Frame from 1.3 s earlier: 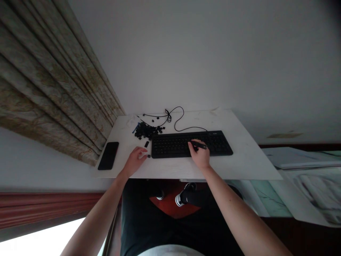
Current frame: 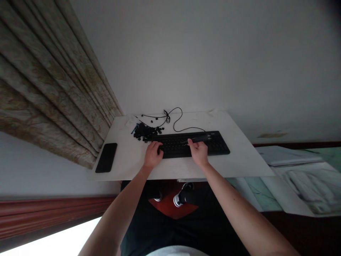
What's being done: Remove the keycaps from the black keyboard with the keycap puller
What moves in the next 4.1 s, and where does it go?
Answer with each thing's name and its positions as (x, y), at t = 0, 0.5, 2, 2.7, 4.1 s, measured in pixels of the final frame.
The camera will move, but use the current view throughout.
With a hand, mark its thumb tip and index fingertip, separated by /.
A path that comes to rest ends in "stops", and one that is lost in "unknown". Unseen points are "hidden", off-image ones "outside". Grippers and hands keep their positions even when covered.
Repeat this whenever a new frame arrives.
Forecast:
black keycap puller: (198, 139) (172, 137) (167, 139) stops
left hand: (160, 150)/(163, 145) (164, 153)/(166, 146) (166, 151)/(166, 147) stops
right hand: (188, 140)/(188, 145) (166, 144)/(167, 146) (163, 146)/(164, 146) stops

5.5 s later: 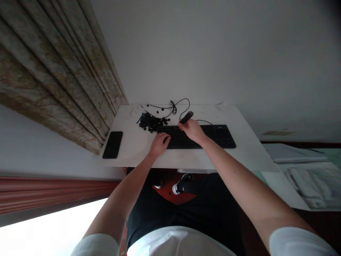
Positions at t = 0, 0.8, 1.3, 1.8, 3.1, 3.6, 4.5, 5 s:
black keycap puller: (185, 119) (191, 125) (197, 124) (183, 130) (178, 130) (176, 131) (179, 105) (185, 124)
right hand: (178, 125)/(179, 126) (186, 131)/(188, 132) (189, 130)/(190, 130) (177, 135)/(177, 134) (173, 138)/(172, 137) (172, 138)/(172, 138) (171, 119)/(173, 118) (176, 130)/(176, 131)

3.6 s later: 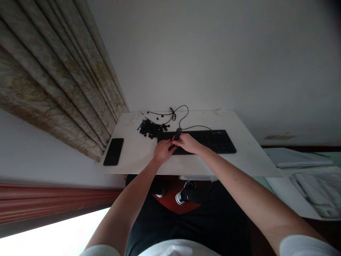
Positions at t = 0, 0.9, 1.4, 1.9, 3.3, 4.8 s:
black keycap puller: (176, 136) (177, 111) (184, 129) (179, 132) (176, 136) (177, 136)
left hand: (175, 148)/(175, 143) (175, 148)/(175, 145) (174, 149)/(175, 143) (174, 149)/(171, 135) (174, 148)/(174, 145) (176, 148)/(174, 143)
right hand: (172, 143)/(172, 144) (170, 124)/(172, 123) (176, 135)/(176, 136) (175, 140)/(174, 139) (173, 143)/(172, 142) (172, 143)/(172, 143)

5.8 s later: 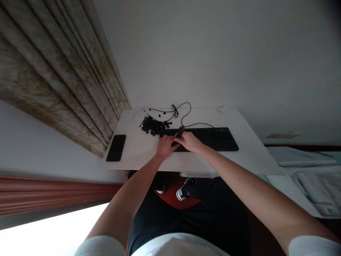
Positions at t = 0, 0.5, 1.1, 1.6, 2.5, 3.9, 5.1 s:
black keycap puller: (179, 134) (179, 133) (180, 133) (180, 109) (190, 130) (185, 131) (184, 131)
right hand: (174, 140)/(174, 140) (174, 140)/(174, 140) (175, 139)/(174, 139) (173, 124)/(174, 124) (183, 136)/(184, 136) (180, 139)/(178, 138) (180, 139)/(179, 139)

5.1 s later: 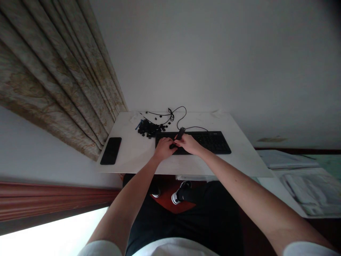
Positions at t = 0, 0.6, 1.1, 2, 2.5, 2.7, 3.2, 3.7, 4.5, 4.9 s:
black keycap puller: (180, 134) (183, 134) (181, 137) (180, 136) (182, 133) (182, 122) (183, 133) (179, 133) stops
right hand: (175, 142)/(174, 142) (176, 141)/(176, 140) (177, 143)/(175, 142) (176, 142)/(175, 142) (177, 138)/(175, 138) (178, 131)/(177, 131) (177, 140)/(177, 140) (176, 141)/(174, 141) stops

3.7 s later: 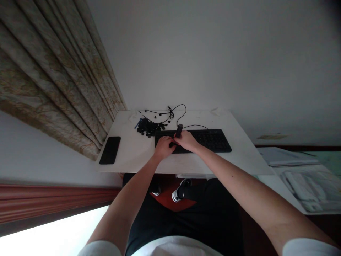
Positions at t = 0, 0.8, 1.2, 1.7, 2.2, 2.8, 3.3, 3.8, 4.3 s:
black keycap puller: (178, 132) (180, 134) (178, 134) (182, 113) (209, 138) (209, 143) (210, 144) (211, 140) (191, 131)
left hand: (175, 146)/(176, 144) (176, 147)/(176, 144) (177, 147)/(176, 144) (176, 144)/(176, 143) (174, 144)/(173, 143) (154, 129)/(155, 127) (173, 145)/(177, 142) (178, 148)/(181, 144) (175, 148)/(178, 144)
right hand: (176, 139)/(174, 140) (175, 141)/(174, 141) (175, 141)/(173, 142) (177, 121)/(177, 121) (200, 137)/(200, 138) (201, 141)/(201, 140) (201, 141)/(202, 140) (199, 138)/(199, 140) (184, 138)/(185, 140)

